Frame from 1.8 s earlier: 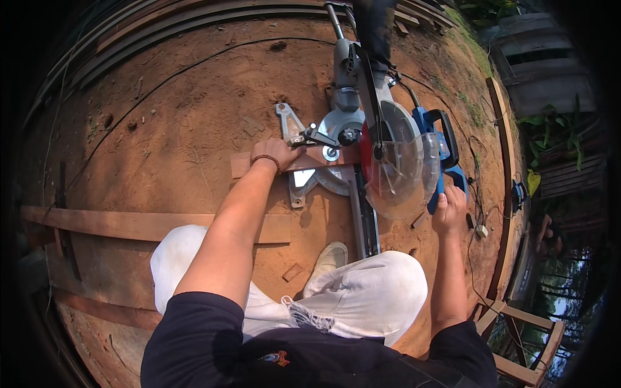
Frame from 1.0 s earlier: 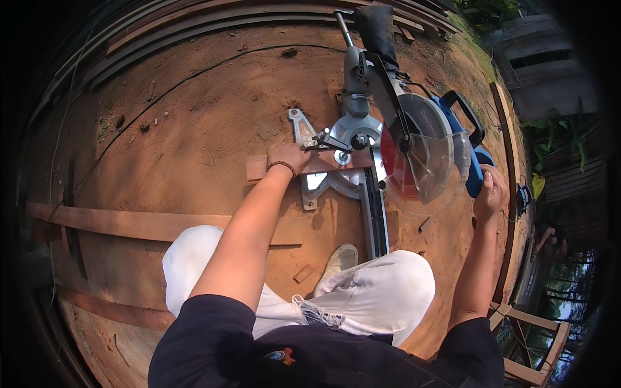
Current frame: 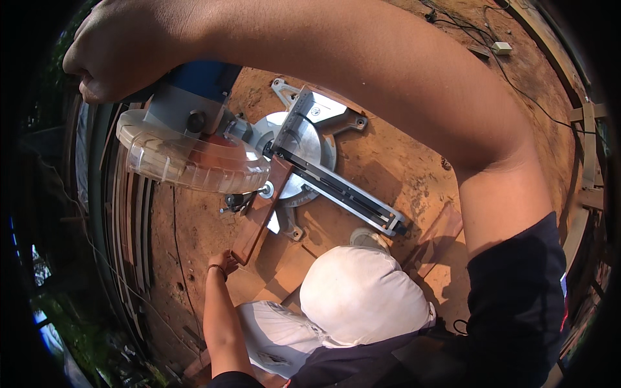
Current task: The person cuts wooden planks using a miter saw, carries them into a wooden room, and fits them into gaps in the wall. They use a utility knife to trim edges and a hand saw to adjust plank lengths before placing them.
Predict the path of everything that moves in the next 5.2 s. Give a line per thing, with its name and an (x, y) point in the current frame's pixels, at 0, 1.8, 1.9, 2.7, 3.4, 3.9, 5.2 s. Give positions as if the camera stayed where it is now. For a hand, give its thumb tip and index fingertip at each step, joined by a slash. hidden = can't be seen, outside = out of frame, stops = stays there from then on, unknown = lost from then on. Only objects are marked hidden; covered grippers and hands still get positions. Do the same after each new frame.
miter saw with blue handle: (199, 136) (244, 145) (242, 143) (270, 151) (276, 144) (249, 142) (213, 111)
left hand: (227, 248)/(232, 252) (250, 209)/(258, 217) (250, 208)/(258, 217) (247, 208)/(257, 216) (247, 207)/(257, 214) (248, 205)/(258, 212) (248, 242)/(254, 239)
right hand: (95, 55)/(112, 47) (257, 104)/(296, 76) (254, 103)/(295, 74) (319, 133)/(346, 116) (331, 142)/(348, 125) (285, 88)/(298, 73) (239, 182)/(242, 165)

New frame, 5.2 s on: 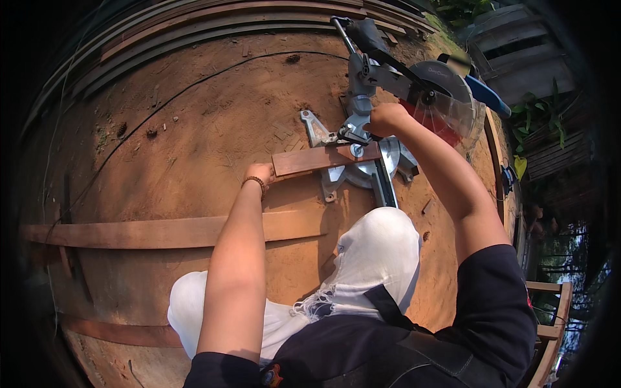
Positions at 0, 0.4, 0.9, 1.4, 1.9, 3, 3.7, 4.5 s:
longer reddish wooden plank: (325, 158) (324, 159) (307, 157) (295, 158) (300, 158) (296, 157) (303, 156) (318, 158)
left hand: (272, 165)/(274, 168) (279, 162)/(278, 169) (266, 162)/(264, 170) (263, 160)/(263, 169) (265, 159)/(264, 167) (263, 158)/(263, 164) (268, 158)/(268, 163) (300, 163)/(300, 164)
right hand: (370, 129)/(377, 125) (370, 139)/(381, 139) (357, 142)/(360, 140) (343, 137)/(343, 133) (352, 136)/(352, 133) (352, 135)/(350, 129) (362, 139)/(357, 132) (368, 140)/(368, 137)

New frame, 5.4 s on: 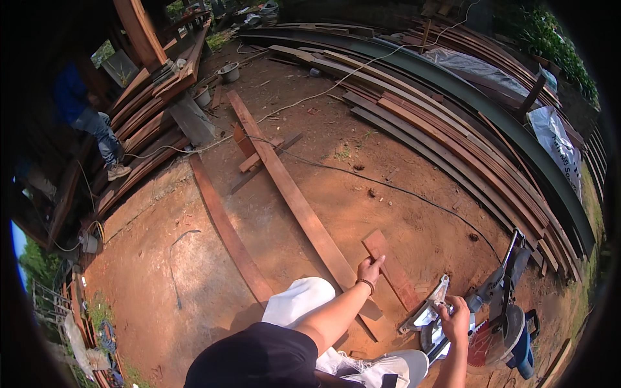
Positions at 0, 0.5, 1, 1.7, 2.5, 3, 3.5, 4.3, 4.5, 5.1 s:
longer reddish wooden plank: (392, 272) (244, 280) (109, 224) (105, 161) (96, 142) (110, 106) (112, 84) (111, 66) (113, 60) (121, 45)
left hand: (382, 257)/(382, 257) (218, 253)/(242, 241) (106, 201)/(122, 202) (94, 188)/(103, 191) (83, 161)/(90, 162) (97, 111)/(100, 114) (101, 92)/(105, 95) (107, 71)/(109, 71) (110, 62)/(112, 65) (122, 45)/(124, 46)
right hand: (442, 308)/(448, 301) (333, 370)/(353, 320) (73, 170)/(88, 195) (123, 98)/(121, 118) (113, 113)/(115, 116) (131, 93)/(130, 95) (124, 71)/(125, 73) (118, 55)/(120, 56) (120, 48)/(121, 51) (123, 38)/(124, 42)

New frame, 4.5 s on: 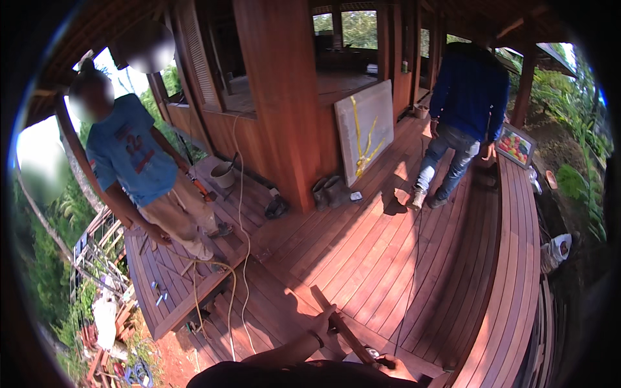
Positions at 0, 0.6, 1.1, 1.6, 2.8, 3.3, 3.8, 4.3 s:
longer reddish wooden plank: (343, 328) (407, 229) (469, 156) (490, 128) (465, 86) (455, 77) (458, 81) (445, 73)
shorter reddish wooden plank: hidden hidden (434, 129) (475, 135) (454, 91) (443, 80) (446, 78) (438, 76)
left hand: (334, 305)/(335, 312) (408, 239)/(412, 245) (435, 164)/(435, 156) (462, 144)/(462, 135) (453, 95)/(450, 92) (444, 84)/(441, 81) (445, 80)/(444, 79) (438, 78)/(435, 77)
right hand: (374, 367)/(373, 362) (427, 251)/(420, 252) (469, 167)/(467, 177) (492, 131)/(486, 133) (469, 87)/(465, 89) (459, 78)/(455, 80) (460, 81)/(457, 82) (450, 73)/(448, 75)

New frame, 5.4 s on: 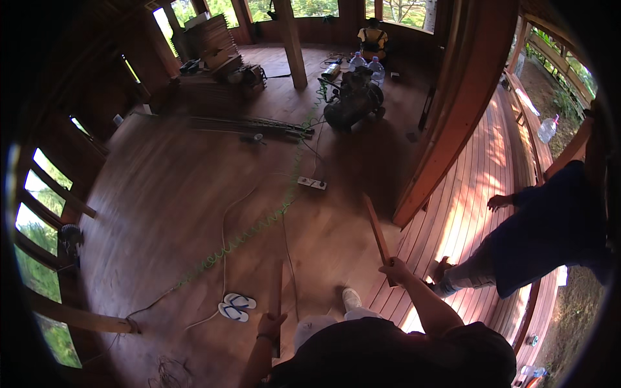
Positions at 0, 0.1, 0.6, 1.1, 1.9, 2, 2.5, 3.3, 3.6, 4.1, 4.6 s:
longer reddish wooden plank: (379, 238) (371, 224) (302, 213) (258, 195) (184, 135) (180, 136) hidden hidden hidden (133, 108) (123, 108)
shorter reddish wooden plank: (277, 303) (265, 320) (227, 301) (174, 202) (152, 206) (142, 191) (134, 153) (123, 141) (124, 133) (120, 140) (109, 123)
left hand: (288, 317)/(275, 318) (276, 329)/(267, 334) (230, 297)/(233, 306) (175, 208)/(175, 211) (153, 203)/(151, 215) (142, 187)/(144, 195) (136, 150)/(135, 157) (124, 137)/(123, 143) (124, 129)/(124, 136) (121, 136)/(121, 142) (108, 122)/(109, 124)
right hand: (379, 274)/(386, 267) (369, 248)/(378, 248) (302, 225)/(318, 226) (256, 204)/(269, 207) (181, 140)/(189, 138) (179, 137)/(187, 136) (166, 122)/(172, 120) (150, 116)/(153, 115) (146, 110)/(148, 110) (134, 108)/(134, 107) (130, 113)/(132, 113)

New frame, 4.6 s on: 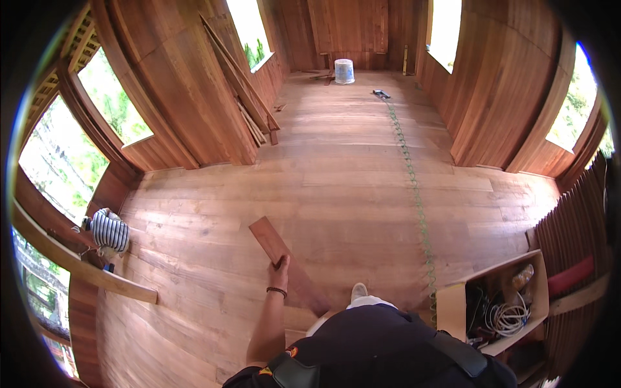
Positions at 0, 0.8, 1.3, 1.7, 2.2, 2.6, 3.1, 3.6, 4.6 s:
longer reddish wooden plank: (410, 275) (352, 93) (331, 49) (328, 49) (323, 48) (318, 38) (322, 46) (325, 58) (329, 59)
shorter reddish wooden plank: (286, 264) (282, 77) (277, 54) (277, 43) (287, 30) (290, 31) (304, 39) (312, 66) (315, 66)
left hand: (286, 254)/(283, 255) (281, 90)/(281, 91) (271, 64)/(271, 65) (273, 51)/(273, 52) (288, 38)/(288, 39) (291, 38)/(291, 38) (303, 44)/(303, 46) (314, 68)/(312, 72) (326, 66)/(325, 65)
right hand: (405, 330)/(409, 334) (346, 101)/(354, 99) (326, 51)/(331, 50) (323, 50)/(328, 49) (320, 48)/(326, 47) (315, 38)/(321, 37) (319, 46)/(324, 46) (323, 58)/(327, 58) (324, 59)/(329, 56)

